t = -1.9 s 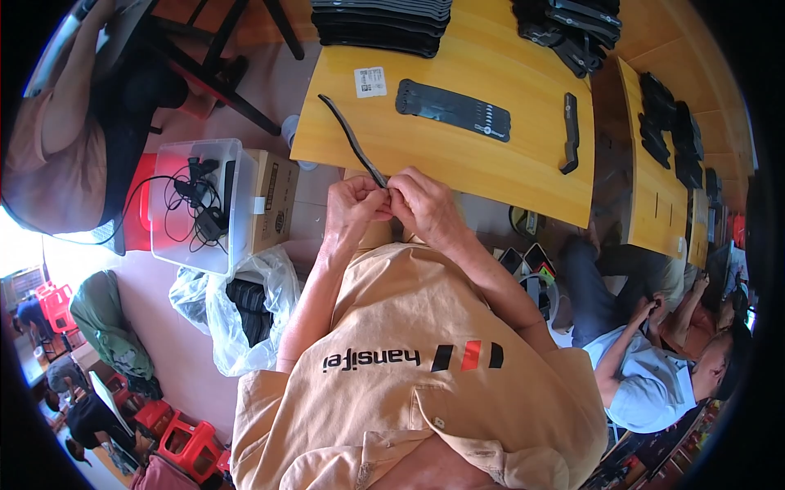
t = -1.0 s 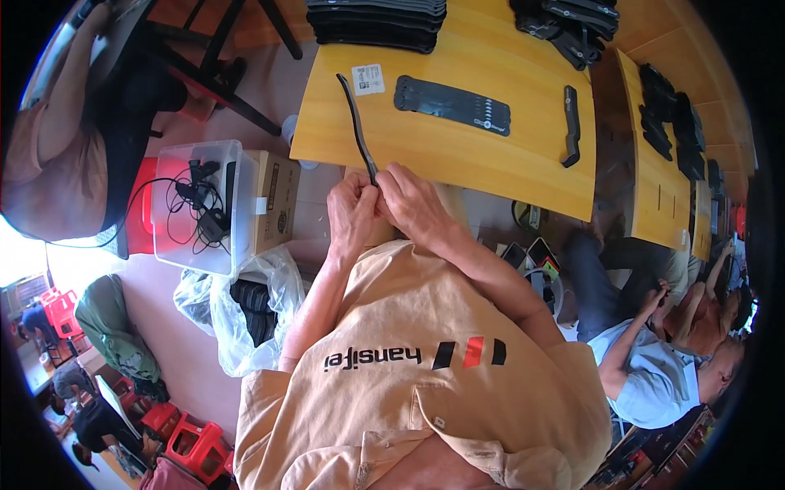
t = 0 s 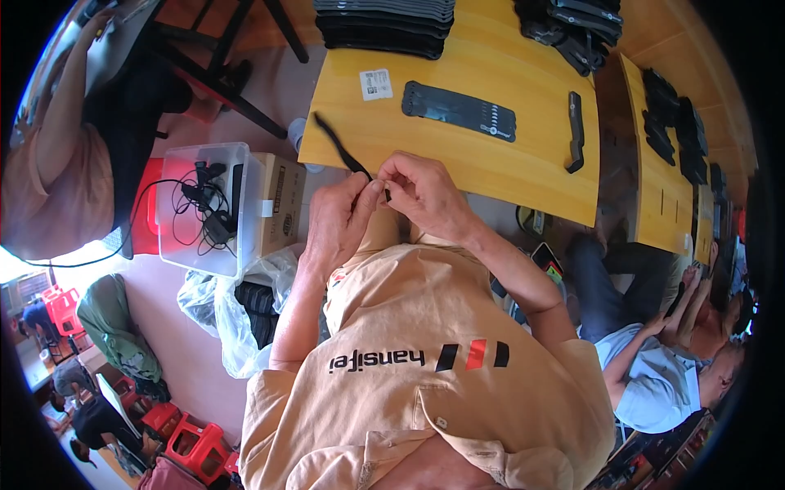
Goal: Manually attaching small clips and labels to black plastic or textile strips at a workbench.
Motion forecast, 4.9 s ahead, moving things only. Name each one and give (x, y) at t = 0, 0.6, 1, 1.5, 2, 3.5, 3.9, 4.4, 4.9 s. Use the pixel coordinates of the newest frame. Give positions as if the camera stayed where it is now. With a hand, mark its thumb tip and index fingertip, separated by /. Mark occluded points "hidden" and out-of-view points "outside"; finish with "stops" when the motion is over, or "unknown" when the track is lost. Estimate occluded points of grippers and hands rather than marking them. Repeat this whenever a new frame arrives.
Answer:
black strap with white logo: (343, 152) (357, 136) (345, 151) (368, 170) (379, 179) (324, 121) (338, 114) stops
black strap with white logo: hidden hidden hidden hidden hidden (485, 189) (503, 197) (471, 183) (457, 138)
left hand: (379, 183)/(368, 198) (372, 186)/(362, 195) (360, 187)/(361, 204) (368, 197)/(361, 227) (376, 185)/(375, 224) (334, 157)/(353, 167) (361, 166)/(381, 197) (444, 196)/(437, 197) (405, 124)/(401, 127)
right hand: (390, 184)/(387, 182) (385, 183)/(384, 179) (386, 184)/(379, 180) (388, 193)/(389, 201) (396, 181)/(394, 197) (525, 202)/(519, 198) (563, 218)/(559, 208) (518, 183)/(515, 167) (512, 155)/(513, 152)

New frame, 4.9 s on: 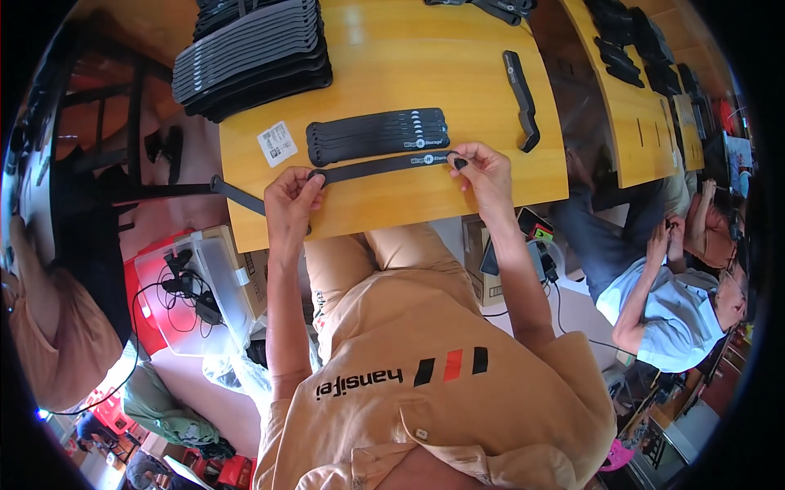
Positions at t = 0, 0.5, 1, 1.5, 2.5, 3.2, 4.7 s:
left hand: (321, 176)/(319, 179) (316, 166)/(313, 169) (318, 165)/(314, 169) (315, 165)/(311, 169) (314, 162)/(310, 166) (314, 161)/(312, 167) (306, 152)/(291, 145)
right hand: (451, 159)/(452, 154) (450, 151)/(447, 145) (451, 150)/(449, 145) (451, 150)/(448, 143) (448, 151)/(445, 143) (450, 150)/(447, 144) (463, 140)/(460, 133)

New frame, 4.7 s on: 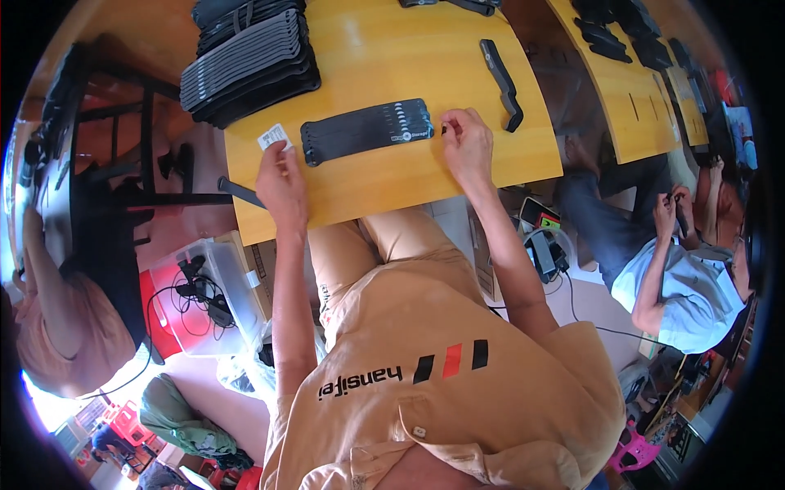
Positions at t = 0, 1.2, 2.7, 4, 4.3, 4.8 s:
black strap with white logo: (245, 194) (245, 194) (279, 228) (284, 220) (288, 208) (286, 203)
left hand: (300, 151)/(287, 145) (287, 151)/(258, 130) (310, 243)/(325, 241) (332, 247)/(326, 241) (325, 248)/(323, 241) (322, 247)/(322, 240)
right hand: (447, 128)/(443, 122) (393, 111)/(398, 81) (349, 252)/(341, 248) (344, 237)/(338, 232) (339, 240)/(331, 237) (333, 243)/(326, 241)

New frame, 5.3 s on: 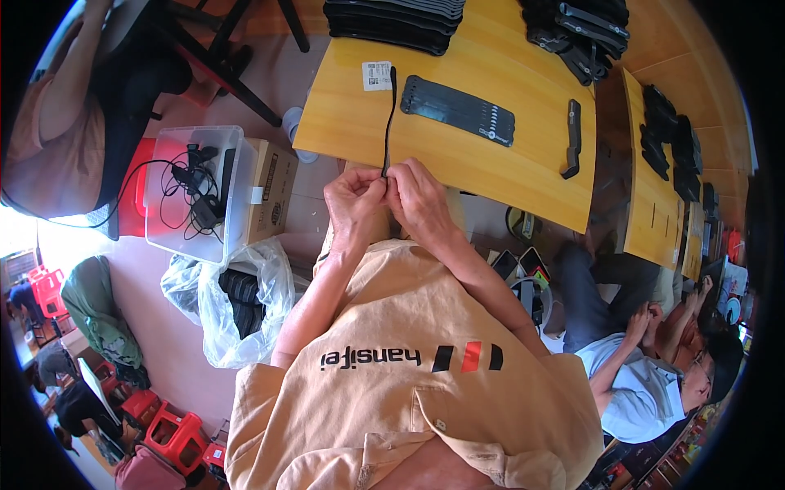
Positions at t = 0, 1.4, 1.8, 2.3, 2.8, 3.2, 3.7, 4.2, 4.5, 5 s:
black strap with white logo: (389, 124) (366, 135) (348, 143) (349, 149) (368, 168) (376, 194) (357, 200) (224, 148) (236, 90) (324, 113)
black strap with white logo: hidden hidden hidden hidden hidden hidden (411, 189) (480, 202) (478, 200) (473, 200)
left hand: (379, 178)/(381, 175) (345, 182)/(342, 197) (329, 182)/(335, 203) (338, 195)/(332, 207) (360, 194)/(351, 216) (362, 185)/(363, 222) (308, 189)/(309, 225) (178, 165)/(193, 174) (240, 125)/(262, 115) (345, 155)/(364, 157)
right hand: (391, 184)/(395, 179) (361, 178)/(359, 178) (350, 180)/(347, 179) (357, 201)/(362, 193) (372, 198)/(374, 210) (393, 189)/(396, 205) (446, 175)/(437, 186) (517, 176)/(515, 196) (505, 189)/(501, 210) (504, 196)/(498, 211)

